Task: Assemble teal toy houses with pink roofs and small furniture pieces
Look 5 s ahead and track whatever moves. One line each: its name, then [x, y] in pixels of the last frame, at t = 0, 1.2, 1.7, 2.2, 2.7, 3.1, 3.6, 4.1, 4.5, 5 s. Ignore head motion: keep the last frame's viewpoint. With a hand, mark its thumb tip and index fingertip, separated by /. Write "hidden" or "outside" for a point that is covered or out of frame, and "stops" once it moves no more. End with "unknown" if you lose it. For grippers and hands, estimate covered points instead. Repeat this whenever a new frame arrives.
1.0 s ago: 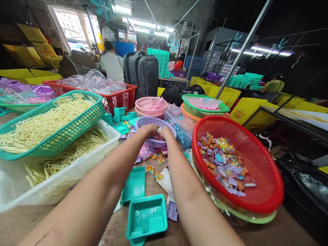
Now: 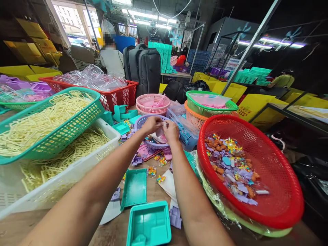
bunch of pale yellow plastic part frames: hidden hidden hidden hidden [52, 149] [60, 134] [57, 134] [75, 131] [77, 130] [70, 133]
left hand: [162, 123]/[161, 123] [87, 159]/[87, 154] [91, 157]/[91, 151] [72, 153]/[70, 152] [24, 141]/[27, 143] [1, 125]/[16, 131] [33, 133]/[40, 136] [80, 152]/[90, 148] [70, 165]/[72, 162] [73, 151]/[71, 157]
right hand: [164, 125]/[162, 122] [82, 151]/[86, 148] [93, 159]/[86, 154] [62, 154]/[70, 152] [56, 132]/[67, 138] [59, 127]/[66, 130] [60, 126]/[69, 128] [63, 120]/[71, 119] [67, 120]/[73, 119] [65, 123]/[72, 121]

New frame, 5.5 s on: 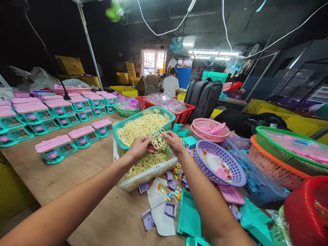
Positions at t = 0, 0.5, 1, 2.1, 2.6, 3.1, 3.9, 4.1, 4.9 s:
bunch of pale yellow plastic part frames: [158, 141] [155, 149] [157, 147] [155, 144] [154, 145] [156, 143] [153, 156] [150, 153] [155, 144]
left hand: [158, 137]/[156, 145] [158, 142]/[153, 146] [157, 129]/[159, 139] [149, 164]/[151, 158] [150, 165]/[153, 161] [151, 152]/[154, 154] [156, 154]/[154, 157] [156, 152]/[152, 156] [154, 157]/[152, 155]
right hand: [163, 134]/[165, 137] [160, 142]/[163, 143] [160, 140]/[163, 140] [160, 138]/[160, 137] [157, 140]/[158, 140] [159, 138]/[160, 137] [151, 150]/[152, 152] [153, 147]/[154, 148] [161, 135]/[162, 137]

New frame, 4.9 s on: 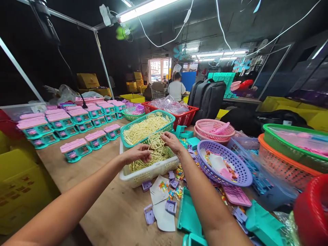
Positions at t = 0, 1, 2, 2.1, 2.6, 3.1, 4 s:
bunch of pale yellow plastic part frames: [156, 143] [103, 152] [85, 173] [90, 168] [92, 165] [89, 165] [101, 165]
left hand: [155, 154]/[153, 154] [93, 157]/[93, 164] [72, 171]/[80, 178] [73, 171]/[81, 177] [86, 170]/[90, 174] [82, 171]/[87, 174] [100, 175]/[101, 167]
right hand: [161, 134]/[163, 137] [105, 144]/[107, 138] [93, 168]/[99, 169] [101, 161]/[104, 165] [90, 175]/[92, 177] [91, 174]/[94, 177] [107, 163]/[106, 157]

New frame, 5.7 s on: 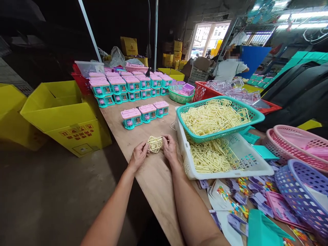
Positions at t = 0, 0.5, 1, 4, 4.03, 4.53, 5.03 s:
bunch of pale yellow plastic part frames: [155, 143] [154, 143] [146, 142] outside outside outside outside
right hand: [165, 137]/[162, 138] [160, 138]/[160, 140] [150, 127]/[147, 134] unknown

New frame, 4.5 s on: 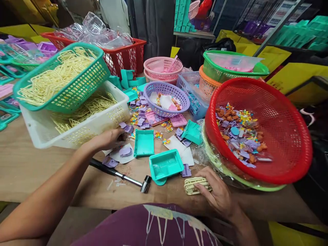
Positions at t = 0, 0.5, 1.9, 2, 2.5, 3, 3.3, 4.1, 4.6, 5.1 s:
teal toy house body: [166, 165] [166, 165] [166, 165] [166, 165] [166, 165] [166, 165] [166, 165] [166, 165] [166, 165] [166, 175]
bunch of pale yellow plastic part frames: [197, 185] [176, 162] [176, 99] [177, 97] [175, 96] [166, 154] [165, 161] [165, 144] hidden hidden
pink toy roof: hidden hidden hidden hidden hidden hidden hidden hidden [171, 156] [166, 172]
small clear packet of colorful pieces: hidden [145, 139] hidden hidden [170, 99] [165, 162] hidden hidden hidden hidden
left hand: [125, 143]/[123, 142] [141, 139]/[138, 133] [174, 95]/[173, 91] [171, 89]/[168, 90] [166, 102]/[163, 107] [164, 158]/[166, 156] [162, 169]/[167, 157] [169, 130]/[172, 128] [174, 138]/[169, 141] unknown
right hand: [198, 182]/[195, 180] [182, 157]/[181, 154] [176, 102]/[178, 97] [175, 101]/[178, 97] [176, 96]/[178, 88] [166, 165]/[160, 153] [166, 173]/[162, 156] [176, 128]/[171, 123] [168, 164]/[170, 134] [166, 189]/[169, 156]

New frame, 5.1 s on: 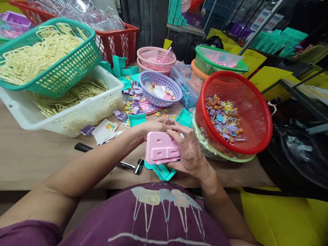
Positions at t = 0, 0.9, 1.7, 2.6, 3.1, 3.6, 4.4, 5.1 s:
teal toy house body: [161, 156] [162, 171] [154, 158] [156, 163] [155, 159] [155, 159] [156, 147] [155, 148]
pink toy roof: [163, 148] [160, 153] [165, 158] [161, 154] [159, 149] [159, 148] [150, 133] [151, 133]
small white piece: hidden hidden hidden hidden hidden hidden [166, 108] [160, 143]
right hand: [163, 162]/[167, 131] [161, 174]/[163, 142] [170, 170]/[166, 151] [159, 167]/[155, 140] [159, 143]/[154, 129] [152, 126]/[148, 121] [168, 114]/[165, 107] [161, 146]/[158, 143]

